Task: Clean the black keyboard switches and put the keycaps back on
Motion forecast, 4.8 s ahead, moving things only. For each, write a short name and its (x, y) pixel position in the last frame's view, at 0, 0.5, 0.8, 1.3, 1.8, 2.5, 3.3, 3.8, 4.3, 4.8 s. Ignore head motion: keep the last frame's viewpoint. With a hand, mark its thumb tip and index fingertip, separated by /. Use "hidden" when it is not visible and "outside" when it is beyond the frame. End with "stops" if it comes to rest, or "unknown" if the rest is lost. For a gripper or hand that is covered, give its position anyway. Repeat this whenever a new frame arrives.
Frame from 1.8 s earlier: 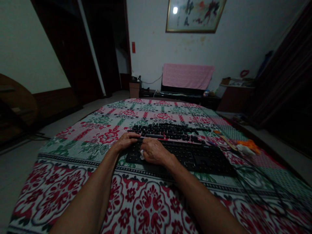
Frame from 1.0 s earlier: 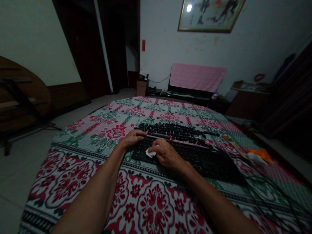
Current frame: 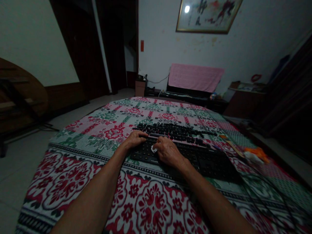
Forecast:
small white cleaning wipe: (154, 149) (150, 142) (153, 145) (152, 139) (167, 136) (169, 137) (170, 143) (160, 147) (172, 142) (175, 143)
right hand: (159, 149)/(154, 149) (156, 142)/(150, 141) (158, 143)/(154, 145) (157, 139)/(151, 138) (171, 136)/(166, 136) (174, 138)/(168, 135) (174, 143)/(170, 143) (164, 147)/(161, 147) (176, 142)/(172, 141) (178, 143)/(174, 142)

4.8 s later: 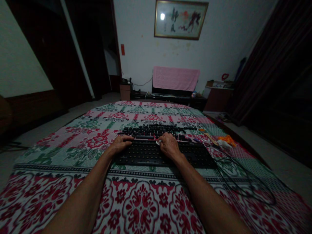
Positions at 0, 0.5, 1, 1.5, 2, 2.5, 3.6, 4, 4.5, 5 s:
small white cleaning wipe: (159, 142) (154, 146) (149, 148) (146, 150) (141, 151) (139, 153) (142, 158) (137, 159) (151, 158) (153, 160)
left hand: (131, 143)/(134, 139) (131, 143)/(134, 140) (131, 143)/(134, 140) (131, 143)/(134, 139) (131, 143)/(134, 139) (131, 143)/(135, 140) (131, 143)/(134, 139) (131, 143)/(134, 139) (136, 144)/(141, 140) (137, 143)/(141, 140)
right hand: (162, 141)/(159, 141) (158, 145)/(156, 145) (153, 147)/(151, 147) (150, 149)/(147, 149) (145, 150)/(142, 151) (143, 153)/(139, 154) (147, 157)/(142, 159) (142, 159)/(137, 160) (156, 155)/(151, 157) (156, 156)/(155, 159)

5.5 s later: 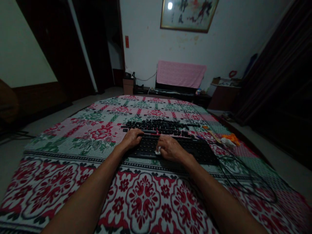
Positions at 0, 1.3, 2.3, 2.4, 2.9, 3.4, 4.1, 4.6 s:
small white cleaning wipe: (158, 151) (155, 144) (160, 134) (159, 136) (171, 131) (166, 137) (171, 134) (165, 143)
right hand: (162, 148)/(159, 150) (160, 143)/(156, 144) (166, 136)/(161, 132) (164, 137)/(159, 135) (173, 134)/(170, 131) (169, 136)/(167, 137) (176, 135)/(172, 133) (171, 145)/(166, 144)

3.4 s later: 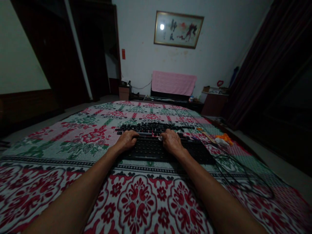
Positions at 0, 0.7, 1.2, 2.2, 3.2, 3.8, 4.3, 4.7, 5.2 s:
small white cleaning wipe: (161, 138) (167, 134) (160, 144) (158, 148) (158, 148) (156, 151) (156, 152) (160, 154) (158, 155)
left hand: (135, 138)/(139, 135) (135, 138)/(139, 135) (135, 139)/(139, 135) (148, 139)/(152, 137) stops
right hand: (165, 137)/(162, 138) (171, 135)/(167, 134) (167, 146)/(161, 145) (163, 148)/(157, 148) (164, 148)/(159, 147) (162, 150)/(157, 150) (162, 152)/(157, 151) (163, 152)/(160, 152) (162, 154)/(158, 155)

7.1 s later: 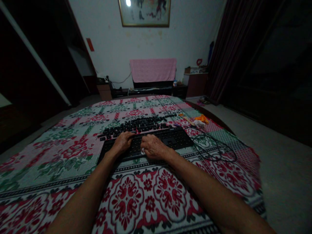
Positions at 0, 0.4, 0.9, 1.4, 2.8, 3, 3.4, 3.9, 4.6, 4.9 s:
small white cleaning wipe: (143, 151) (148, 150) (148, 146) (148, 138) (140, 136) (140, 139) (140, 138) (146, 133) stops
left hand: (132, 138)/(136, 135) (131, 139)/(136, 135) (131, 139)/(136, 135) (126, 140)/(130, 137) (127, 141)/(131, 136) (127, 141)/(131, 136) (127, 141)/(131, 136) (127, 141)/(131, 136) (127, 141)/(131, 136) (119, 140)/(121, 136)
right hand: (145, 150)/(144, 150) (149, 147)/(149, 148) (151, 144)/(148, 145) (152, 141)/(149, 140) (145, 136)/(140, 136) (145, 138)/(141, 138) (145, 138)/(142, 138) (149, 133)/(146, 134) stops

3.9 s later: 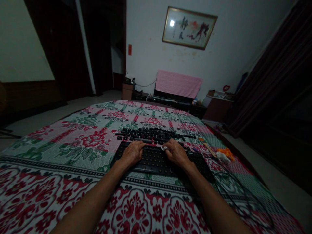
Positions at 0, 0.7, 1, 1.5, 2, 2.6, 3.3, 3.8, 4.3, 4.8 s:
left hand: (142, 149)/(147, 145) (142, 149)/(147, 145) (135, 145)/(137, 141) (131, 145)/(132, 142) stops

